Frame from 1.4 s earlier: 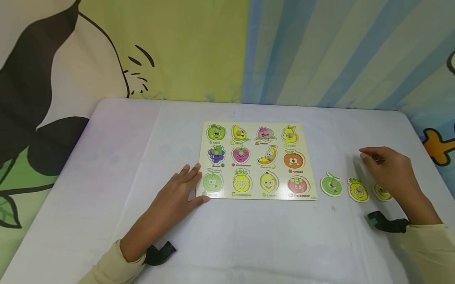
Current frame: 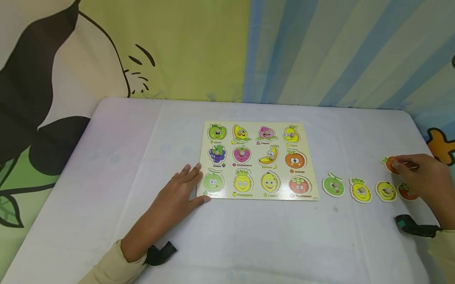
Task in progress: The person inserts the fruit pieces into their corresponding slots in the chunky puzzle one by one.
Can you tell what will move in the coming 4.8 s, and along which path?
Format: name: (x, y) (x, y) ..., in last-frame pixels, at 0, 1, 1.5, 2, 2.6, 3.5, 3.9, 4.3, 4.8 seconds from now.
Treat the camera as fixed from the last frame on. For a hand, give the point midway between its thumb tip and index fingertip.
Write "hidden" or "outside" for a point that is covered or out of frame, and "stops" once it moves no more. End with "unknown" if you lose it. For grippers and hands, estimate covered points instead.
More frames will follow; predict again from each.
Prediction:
orange fruit puzzle piece: (392, 165) (393, 165) (391, 162) (368, 156) (344, 150) (304, 155) (295, 158) stops
right hand: (398, 165) (398, 166) (397, 164) (370, 158) (345, 150) (304, 155) (296, 158) (294, 159) (292, 160)

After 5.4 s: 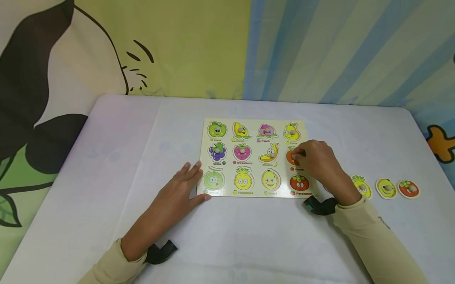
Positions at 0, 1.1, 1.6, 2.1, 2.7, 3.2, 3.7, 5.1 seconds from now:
green melon puzzle piece: (333, 185) (333, 185) (333, 185) (333, 185) (333, 183) (333, 183) (331, 181) (283, 175)
right hand: (293, 158) (314, 155) (331, 164) (336, 176) (333, 183) (331, 184) (330, 184) (283, 179)

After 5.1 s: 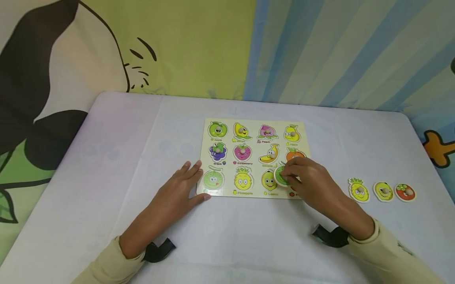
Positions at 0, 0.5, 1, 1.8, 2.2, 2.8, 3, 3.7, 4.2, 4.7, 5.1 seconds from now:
green melon puzzle piece: (284, 176) (262, 175) (237, 177) (213, 179) stops
right hand: (283, 180) (261, 177) (235, 177) (212, 180) (211, 180) (212, 180) (212, 180) (227, 168) (247, 165) (275, 166) (298, 169)

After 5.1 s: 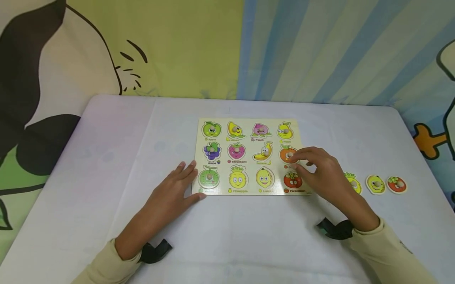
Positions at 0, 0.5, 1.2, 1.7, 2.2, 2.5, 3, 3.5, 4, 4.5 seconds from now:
yellow pineapple puzzle piece: (353, 183) (353, 183) (353, 183) (353, 183) (350, 182) (350, 183) (347, 180) (332, 176) (306, 171) (284, 167)
right hand: (292, 165) (309, 166) (345, 176) (355, 179) (350, 184) (350, 185) (347, 182) (331, 181) (305, 175) (283, 173)

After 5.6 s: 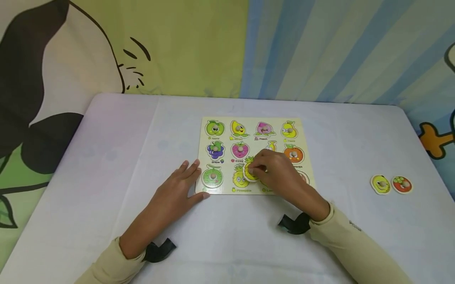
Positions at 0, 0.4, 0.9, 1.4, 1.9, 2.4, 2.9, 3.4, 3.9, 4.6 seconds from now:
yellow pineapple puzzle piece: (252, 170) (241, 173) (241, 176) stops
right hand: (248, 172) (237, 173) (237, 175) (237, 176) (236, 177) (235, 177) (252, 169) (304, 164) (352, 169) (388, 179)

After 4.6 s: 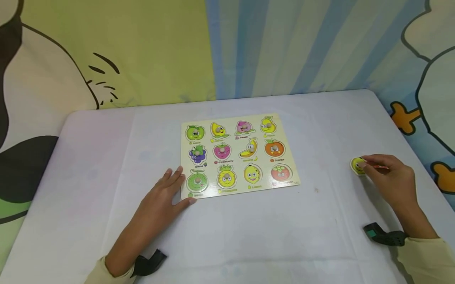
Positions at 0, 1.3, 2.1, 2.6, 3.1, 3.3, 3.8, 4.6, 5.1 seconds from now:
yellow lemon puzzle piece: (359, 166) (358, 165) (315, 158) (283, 162) (256, 170) (253, 172) stops
right hand: (365, 162) (359, 164) (314, 158) (282, 165) (253, 171) (248, 174) (246, 175) (248, 175) (251, 172)

